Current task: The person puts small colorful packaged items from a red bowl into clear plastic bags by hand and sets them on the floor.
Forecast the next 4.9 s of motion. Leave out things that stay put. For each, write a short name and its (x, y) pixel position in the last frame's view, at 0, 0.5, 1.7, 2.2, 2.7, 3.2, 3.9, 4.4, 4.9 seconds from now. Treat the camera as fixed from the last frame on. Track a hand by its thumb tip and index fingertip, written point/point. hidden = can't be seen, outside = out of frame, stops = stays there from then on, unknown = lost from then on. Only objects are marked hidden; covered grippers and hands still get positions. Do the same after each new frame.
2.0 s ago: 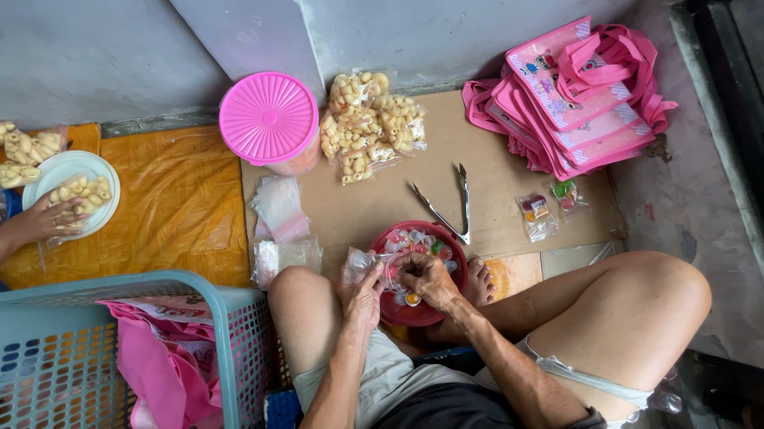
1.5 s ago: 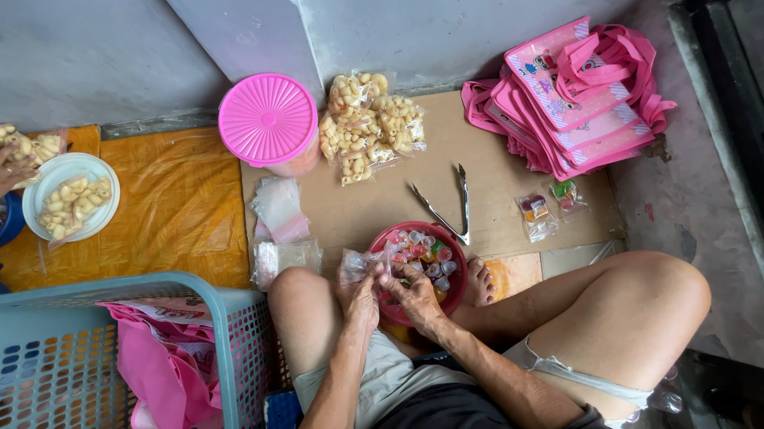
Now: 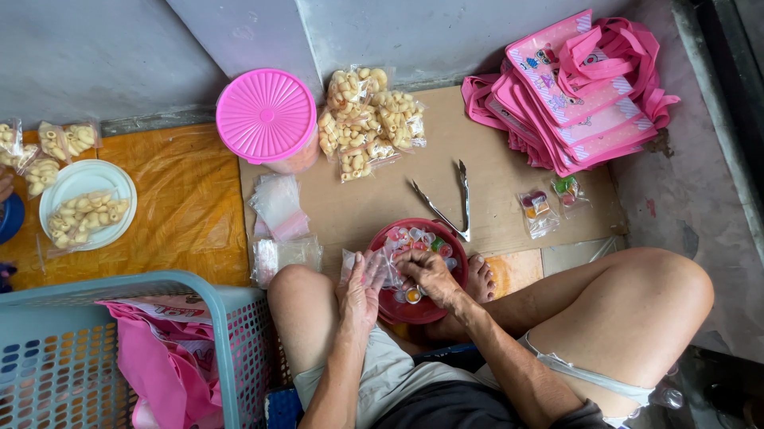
red mini jelly cup: (395, 265) (360, 272) (364, 273) (360, 272) stops
orange mini jelly cup: (413, 296) hidden hidden hidden (372, 261) (366, 260) (363, 262) hidden hidden
left hand: (363, 256)/(362, 251) (379, 261)/(366, 251) (391, 265)/(374, 255) (386, 259)/(366, 248) stops
right hand: (400, 267)/(393, 265) (410, 295)/(414, 284) (396, 273)/(399, 271) (397, 271)/(393, 268) (398, 271)/(388, 266) (406, 298)/(398, 290) (403, 267)/(411, 247) (395, 266)/(398, 255) (391, 266)/(390, 267)

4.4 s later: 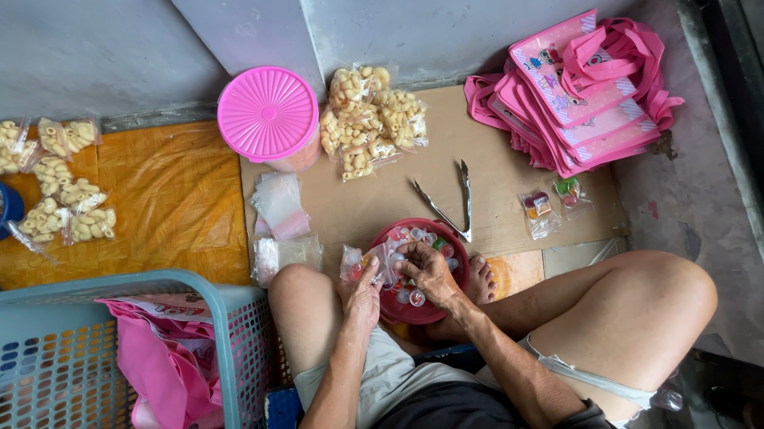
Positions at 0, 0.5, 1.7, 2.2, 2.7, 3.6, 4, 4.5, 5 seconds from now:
small clear plastic bag: (364, 265) (364, 265) (392, 265) (399, 278) (405, 277) (407, 276) (407, 278) (403, 270) (402, 269)
red mini jelly cup: (355, 274) (356, 273) (386, 262) hidden hidden hidden hidden hidden hidden
left hand: (378, 259)/(361, 253) (382, 260)/(363, 252) (374, 258)/(373, 251) (387, 260)/(392, 266) (390, 261)/(396, 271) (394, 262)/(398, 275) (394, 265)/(398, 277) (403, 269)/(393, 255) (397, 269)/(382, 254)
right hand: (396, 266)/(399, 254) (391, 265)/(390, 267) (403, 256)/(405, 258) (416, 265)/(418, 252) (419, 262)/(422, 250) (413, 264)/(419, 250) (412, 264)/(418, 252) (407, 270)/(412, 257) (409, 272)/(413, 260)

